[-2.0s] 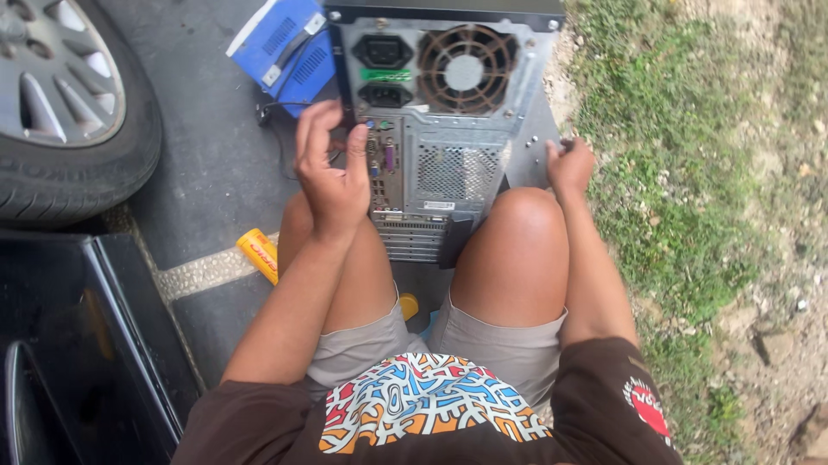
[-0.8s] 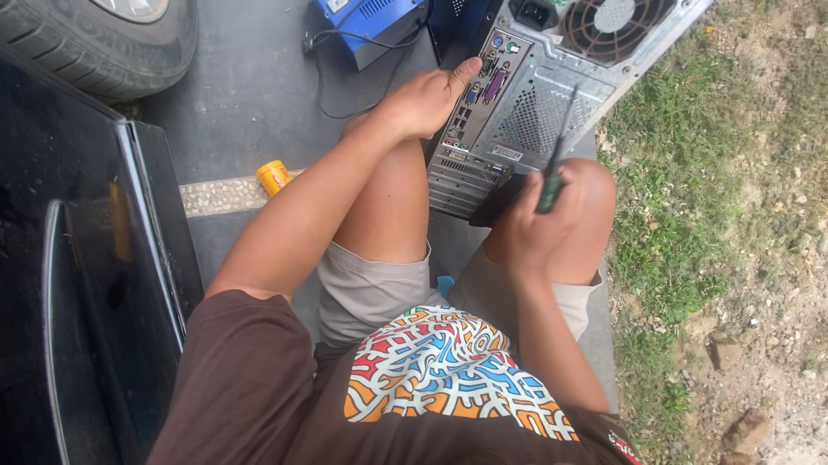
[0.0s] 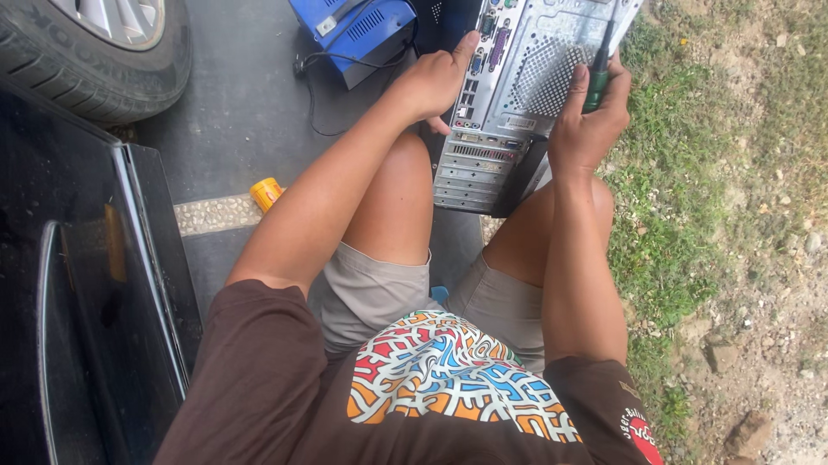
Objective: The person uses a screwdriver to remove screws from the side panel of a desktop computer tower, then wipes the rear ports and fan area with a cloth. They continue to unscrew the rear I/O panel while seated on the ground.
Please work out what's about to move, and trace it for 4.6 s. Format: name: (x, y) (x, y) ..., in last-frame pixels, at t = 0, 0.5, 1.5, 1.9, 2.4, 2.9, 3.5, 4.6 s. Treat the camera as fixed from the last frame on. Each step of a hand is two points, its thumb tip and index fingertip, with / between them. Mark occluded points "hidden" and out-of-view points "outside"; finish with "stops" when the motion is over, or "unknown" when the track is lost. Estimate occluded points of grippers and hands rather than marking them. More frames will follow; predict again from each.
green-handled screwdriver: (603, 58) (498, 193) (453, 199) (453, 199) (450, 198) stops
left hand: (477, 32)/(458, 82) (464, 113)/(452, 57) (464, 118)/(447, 102) (464, 118)/(443, 107) (463, 116)/(444, 107) (462, 118)/(441, 111) stops
right hand: (585, 67)/(593, 66) (500, 211)/(500, 204) (451, 217)/(462, 199) (449, 215)/(461, 199) (445, 207)/(457, 205) (443, 207)/(455, 202) (438, 215)/(443, 214) (426, 208)/(458, 193)

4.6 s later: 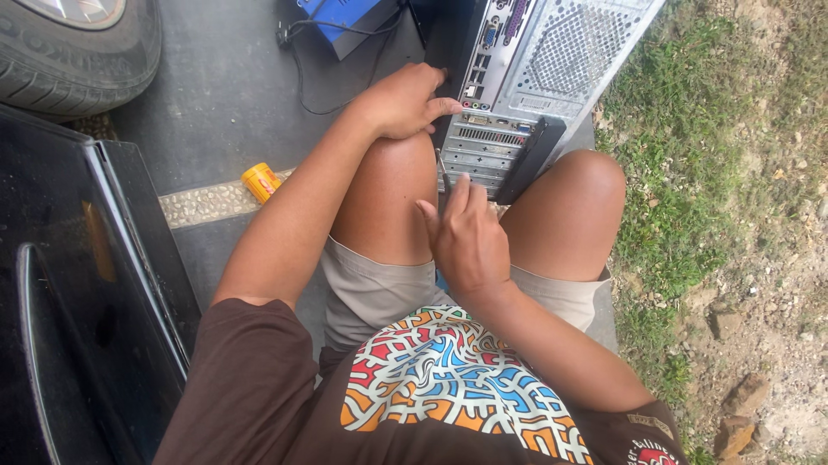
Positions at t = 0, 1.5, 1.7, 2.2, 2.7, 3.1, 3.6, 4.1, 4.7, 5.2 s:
green-handled screwdriver: (448, 191) (449, 191) (446, 190) (460, 193) (450, 193) (466, 193) (450, 192) (447, 192) (463, 193) (448, 192)
left hand: (460, 107)/(436, 97) (460, 112)/(436, 100) (460, 110)/(435, 100) (459, 111)/(436, 99) (457, 112)/(434, 102) (454, 127)/(433, 105) (457, 122)/(437, 108) stops
right hand: (427, 205)/(461, 186) (436, 192)/(464, 200) (438, 203)/(460, 209) (450, 193)/(474, 215) (441, 204)/(462, 171) (465, 198)/(488, 217) (439, 210)/(459, 205) (453, 214)/(465, 203) (460, 202)/(466, 187) (447, 210)/(457, 197)

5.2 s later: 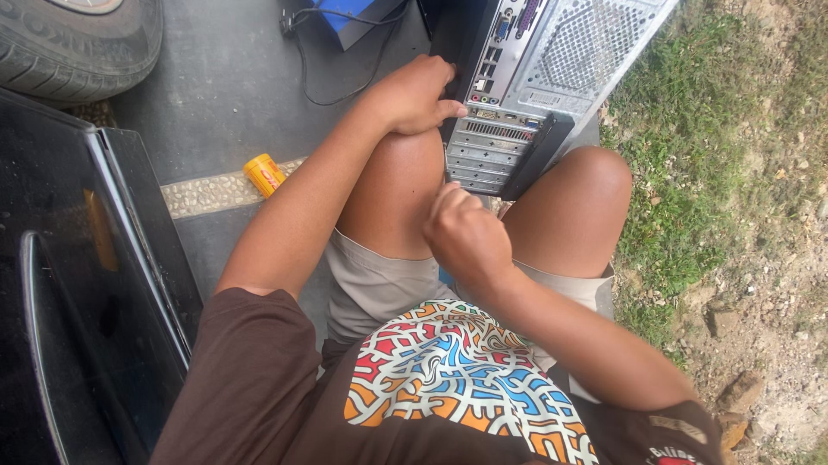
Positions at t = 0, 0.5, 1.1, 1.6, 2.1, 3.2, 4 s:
green-handled screwdriver: (450, 185) (466, 181) (471, 187) (452, 183) stops
right hand: (450, 203)/(459, 190) (465, 184)/(487, 211) (455, 186)/(480, 186) (456, 209)/(455, 177) (466, 197)/(479, 199) (459, 204)/(463, 195) (444, 219)/(451, 205)

